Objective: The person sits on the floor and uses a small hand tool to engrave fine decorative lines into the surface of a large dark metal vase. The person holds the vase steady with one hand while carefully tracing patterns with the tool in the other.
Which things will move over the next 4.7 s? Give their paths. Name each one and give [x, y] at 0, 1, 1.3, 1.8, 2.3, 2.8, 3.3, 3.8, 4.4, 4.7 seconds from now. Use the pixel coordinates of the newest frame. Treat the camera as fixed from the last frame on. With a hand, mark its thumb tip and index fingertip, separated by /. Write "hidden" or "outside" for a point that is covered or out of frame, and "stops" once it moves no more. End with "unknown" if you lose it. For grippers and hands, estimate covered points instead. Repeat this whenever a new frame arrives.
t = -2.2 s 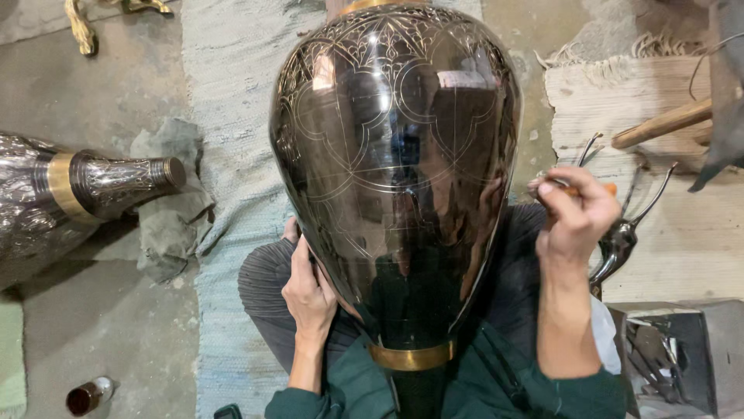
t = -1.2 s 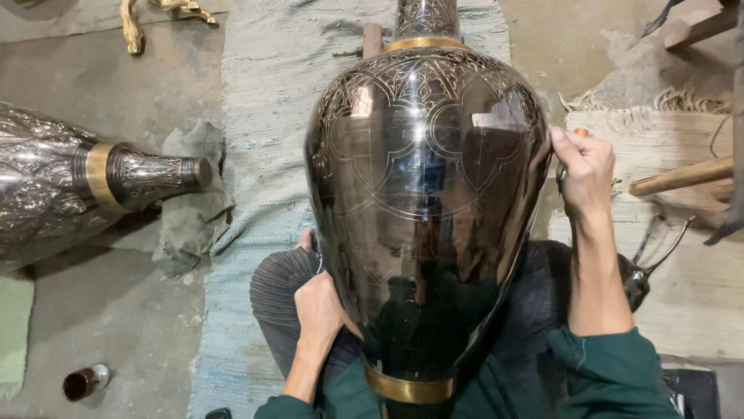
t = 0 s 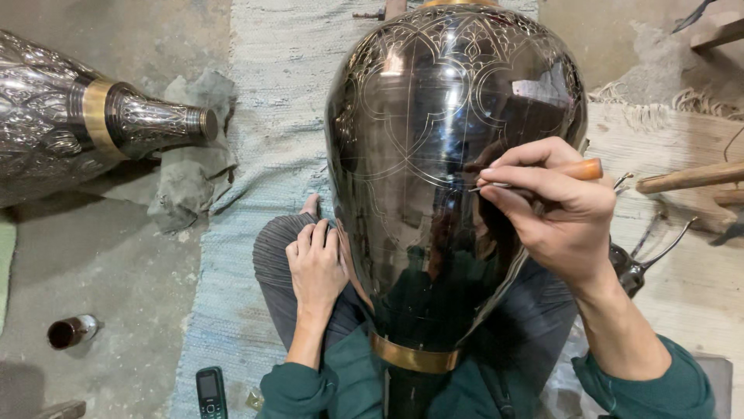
orange-handled engraving tool: [541, 177] [536, 186] [537, 191] [538, 193] [539, 202] [540, 213] [540, 220] [540, 225] [538, 220] [538, 215]
right hand: [485, 187]/[490, 173] [486, 187]/[483, 182] [486, 190]/[487, 188] [485, 188]/[489, 186] [487, 194]/[489, 193] [487, 203]/[491, 205] [487, 211]/[493, 213] [484, 219]/[491, 221] [489, 221]/[491, 223] [495, 224]/[492, 226]

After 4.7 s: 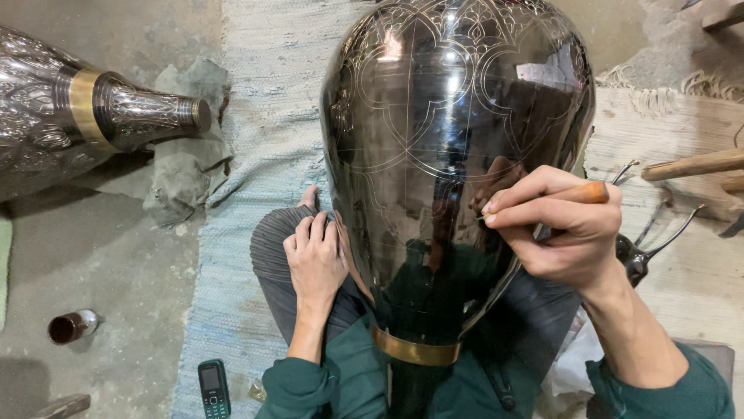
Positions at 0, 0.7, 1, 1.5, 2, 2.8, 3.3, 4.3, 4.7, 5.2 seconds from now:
large dark metal vase with brass bands: [448, 162] [447, 161] [445, 160] [445, 160] [446, 161] [444, 162] [442, 162] [438, 161] [434, 164] [429, 163]
orange-handled engraving tool: [543, 204] [551, 209] [545, 238] [544, 239] [548, 236] [548, 240] [552, 246] [580, 243] [578, 232] [578, 220]
right hand: [497, 214]/[494, 216] [498, 216]/[504, 214] [494, 221]/[505, 225] [493, 220]/[504, 224] [495, 225]/[502, 229] [495, 234]/[503, 239] [499, 244]/[508, 247] [536, 243]/[549, 248] [551, 220]/[567, 214] [547, 199]/[559, 199]

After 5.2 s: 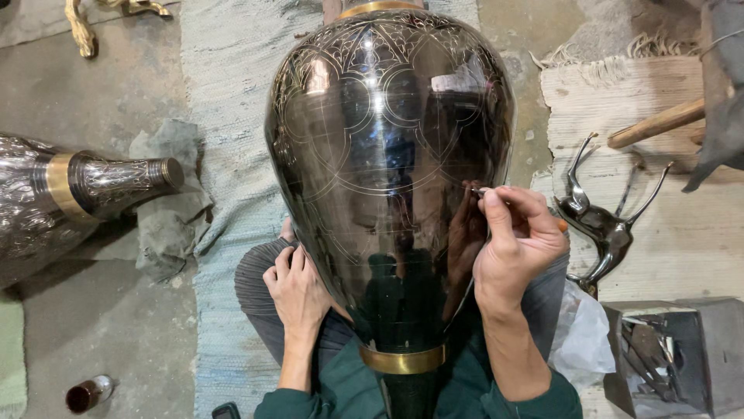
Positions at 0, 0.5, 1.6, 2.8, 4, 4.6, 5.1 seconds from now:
orange-handled engraving tool: [521, 207] [520, 208] [517, 222] [514, 238] [510, 243] [508, 251] [506, 251]
left hand: [320, 265]/[306, 240] [320, 265]/[308, 241] [322, 263]/[311, 244] [325, 263]/[315, 248] stops
right hand: [489, 193]/[498, 191] [484, 195]/[496, 193] [479, 212]/[492, 211] [477, 222]/[484, 223] [474, 228]/[480, 231] stops

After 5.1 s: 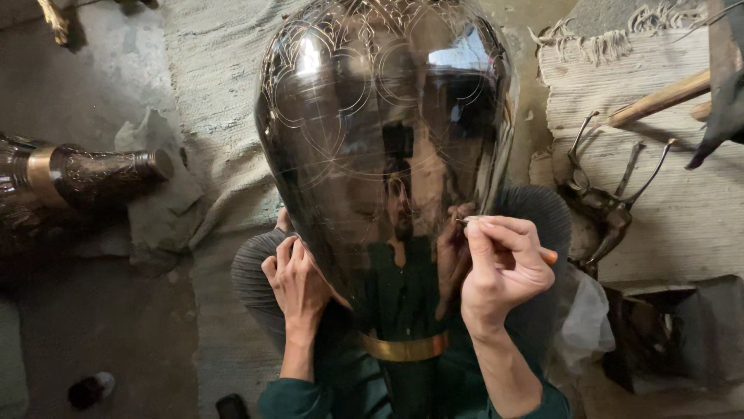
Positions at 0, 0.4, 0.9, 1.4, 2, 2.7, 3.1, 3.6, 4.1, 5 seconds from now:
large dark metal vase with brass bands: [388, 157] [389, 158] [388, 159] [387, 159] [388, 158] [390, 169] [400, 159] [400, 157] [406, 151] [406, 143]
orange-handled engraving tool: [508, 239] [507, 241] [504, 247] [495, 255] [547, 176] [554, 146] [561, 120] [438, 157] [414, 149] [426, 160]
left hand: [322, 253]/[312, 240] [321, 252]/[313, 242] [323, 252]/[312, 240] [324, 252]/[313, 240] [328, 257]/[287, 228] [324, 258]/[321, 245] [330, 255]/[322, 237] stops
right hand: [470, 219]/[481, 220] [470, 220]/[479, 223] [468, 225]/[475, 229] [456, 239]/[464, 241] [552, 134]/[546, 129] [524, 69]/[517, 99] [523, 130]/[531, 83] [395, 172]/[388, 160] [384, 167]/[369, 166] [389, 172]/[377, 176]

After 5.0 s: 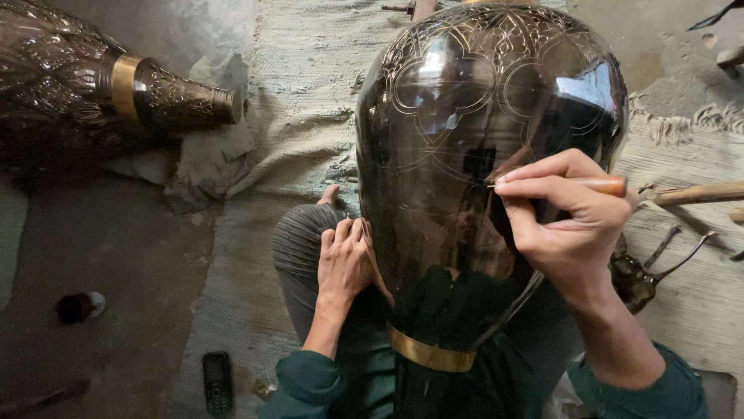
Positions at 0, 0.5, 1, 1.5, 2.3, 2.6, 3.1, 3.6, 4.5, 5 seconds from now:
orange-handled engraving tool: [559, 186] [559, 194] [560, 203] [558, 209] [554, 210] [557, 208] [556, 196] [567, 246] stops
right hand: [511, 186]/[504, 186] [506, 188]/[507, 191] [506, 196]/[508, 200] [505, 205]/[504, 205] [504, 216]/[502, 214] [509, 217]/[504, 215] [518, 220]/[506, 220] [511, 226]/[519, 225] [506, 229]/[510, 229] [508, 236]/[512, 239]

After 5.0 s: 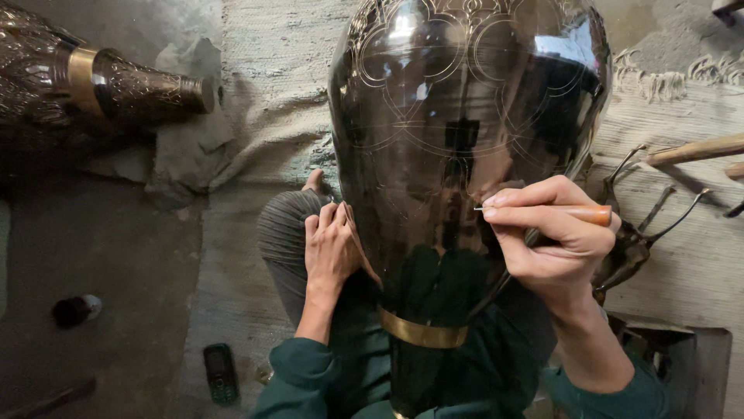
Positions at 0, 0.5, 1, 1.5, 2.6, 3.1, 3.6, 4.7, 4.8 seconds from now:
large dark metal vase with brass bands: [459, 142] [457, 141] [455, 143] [454, 144] [440, 150] stops
orange-handled engraving tool: [545, 212] [547, 219] [552, 229] [565, 226] [585, 202] [581, 205] [580, 210] [567, 229] [568, 229]
right hand: [490, 206]/[493, 209] [493, 213]/[496, 216] [498, 222]/[501, 228] [512, 225]/[523, 227] [549, 179]/[562, 179] [541, 185]/[555, 186] [540, 190]/[553, 190] [528, 208]/[539, 211] [529, 207]/[541, 210]

